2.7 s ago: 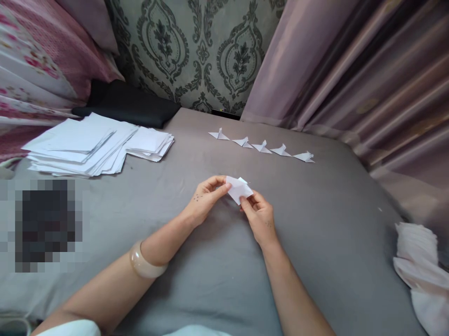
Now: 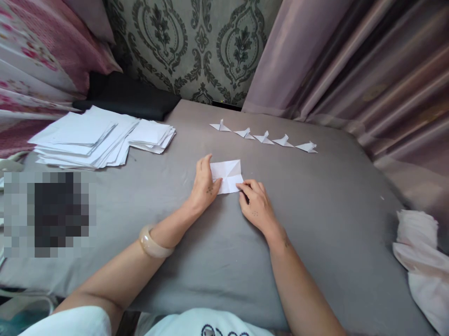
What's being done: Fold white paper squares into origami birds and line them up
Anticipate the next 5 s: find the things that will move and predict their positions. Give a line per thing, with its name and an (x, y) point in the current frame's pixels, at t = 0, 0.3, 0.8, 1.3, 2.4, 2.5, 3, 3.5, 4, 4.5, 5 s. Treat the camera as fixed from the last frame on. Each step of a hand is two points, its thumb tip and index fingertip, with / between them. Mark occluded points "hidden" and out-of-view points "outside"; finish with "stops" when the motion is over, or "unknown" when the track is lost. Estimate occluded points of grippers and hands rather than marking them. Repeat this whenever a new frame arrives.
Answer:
left hand: (221, 179)/(214, 157) (235, 197)/(233, 187) (229, 189)/(228, 188) (230, 183)/(226, 184) (230, 183)/(227, 181) (231, 183)/(228, 181) (217, 182)/(226, 183) (229, 181)/(230, 179) (228, 188)/(236, 187) (223, 193)/(241, 187) (223, 191)/(233, 189)
right hand: (243, 194)/(234, 186) (243, 194)/(236, 184) (241, 191)/(238, 187) (243, 187)/(241, 189) (252, 186)/(246, 182) (246, 189)/(237, 185) (242, 191)/(231, 186) (242, 193)/(230, 187) (254, 194)/(244, 190) (256, 193)/(247, 192) (239, 187)/(247, 182)

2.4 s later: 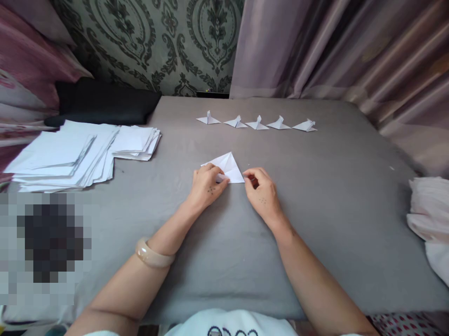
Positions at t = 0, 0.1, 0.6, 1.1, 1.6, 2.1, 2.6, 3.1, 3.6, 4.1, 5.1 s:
left hand: (227, 180)/(224, 178) (227, 180)/(224, 177) (213, 181)/(222, 180) (225, 177)/(225, 175) (224, 186)/(234, 182) (220, 191)/(239, 182) (220, 189)/(231, 185) (219, 186)/(228, 187) (219, 176)/(214, 155) (226, 185)/(226, 188) (229, 181)/(228, 182)
right hand: (249, 179)/(243, 176) (244, 184)/(234, 180) (240, 186)/(228, 182) (241, 188)/(227, 183) (254, 187)/(242, 185) (255, 186)/(246, 186) (237, 182)/(245, 175) (249, 183)/(246, 176) (243, 179)/(237, 179) (241, 188)/(238, 189) (244, 191)/(231, 192)

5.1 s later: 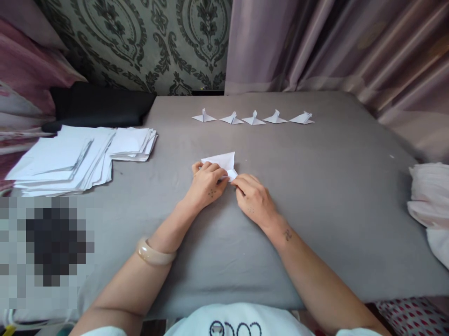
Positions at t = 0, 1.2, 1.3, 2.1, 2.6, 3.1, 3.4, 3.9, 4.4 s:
left hand: (227, 178)/(226, 179) (218, 172)/(224, 162) (223, 172)/(220, 156) (223, 187)/(236, 181) (223, 189)/(241, 181) (223, 178)/(227, 164) (220, 180)/(227, 178) (225, 182)/(228, 184) (225, 180)/(229, 173)
right hand: (241, 187)/(229, 188) (241, 190)/(228, 181) (241, 190)/(227, 182) (248, 182)/(240, 180) (251, 177)/(245, 172) (240, 178)/(236, 177) (244, 180)/(234, 180) (241, 184)/(239, 185) (240, 186)/(229, 186)

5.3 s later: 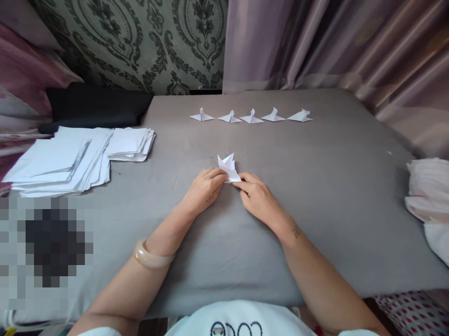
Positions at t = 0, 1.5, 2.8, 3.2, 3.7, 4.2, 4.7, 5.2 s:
folded white paper: (229, 169) (230, 166) (232, 163) (231, 162) (237, 164) stops
left hand: (224, 181)/(229, 181) (219, 181)/(226, 184) (228, 174)/(228, 169) (218, 173)/(218, 157) (225, 176)/(230, 174) (227, 184)/(234, 179) (226, 185)/(236, 181) (225, 185)/(238, 180)
right hand: (244, 188)/(228, 188) (246, 177)/(236, 179) (243, 186)/(232, 188) (241, 188)/(232, 180) (240, 187)/(231, 182) (246, 189)/(234, 186) (260, 175)/(252, 172) (253, 173)/(247, 171)

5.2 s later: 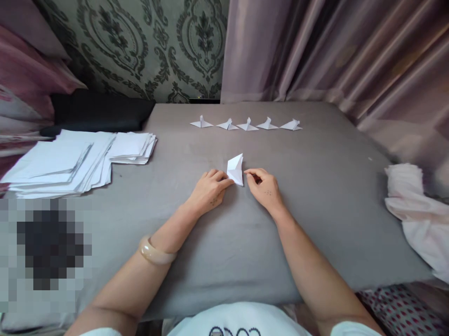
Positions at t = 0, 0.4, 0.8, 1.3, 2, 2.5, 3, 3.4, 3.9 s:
folded white paper: (236, 169) (233, 169) (231, 169) (228, 165) (215, 167) (219, 169) (222, 169) (224, 169) (225, 171)
left hand: (223, 186)/(235, 182) (222, 178)/(228, 178) (217, 178)/(225, 173) (220, 168)/(223, 167) (205, 166)/(204, 167) (212, 168)/(211, 170) (220, 174)/(219, 166) (220, 173)/(220, 170) (220, 174)/(220, 172)
right hand: (249, 175)/(244, 173) (236, 177)/(238, 172) (240, 174)/(237, 168) (239, 169)/(236, 168) (231, 168)/(233, 170) (226, 175)/(228, 167) (234, 169)/(231, 164) (235, 169)/(232, 165) (233, 170)/(233, 169)

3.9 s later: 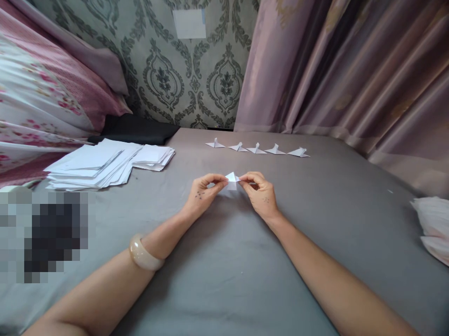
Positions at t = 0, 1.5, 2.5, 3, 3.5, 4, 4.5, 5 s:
left hand: (227, 182)/(228, 182) (233, 184)/(226, 185) (233, 187)/(229, 186) (238, 189)/(234, 191) (235, 187)/(232, 188) (230, 184)/(228, 185) (227, 187)/(234, 183) (233, 185)/(233, 184)
right hand: (241, 181)/(240, 181) (233, 187)/(232, 183) (232, 185)/(230, 187) (236, 184)/(234, 185) (233, 185)/(234, 180) (233, 185)/(239, 182) (232, 186)/(236, 185) (239, 184)/(237, 179)

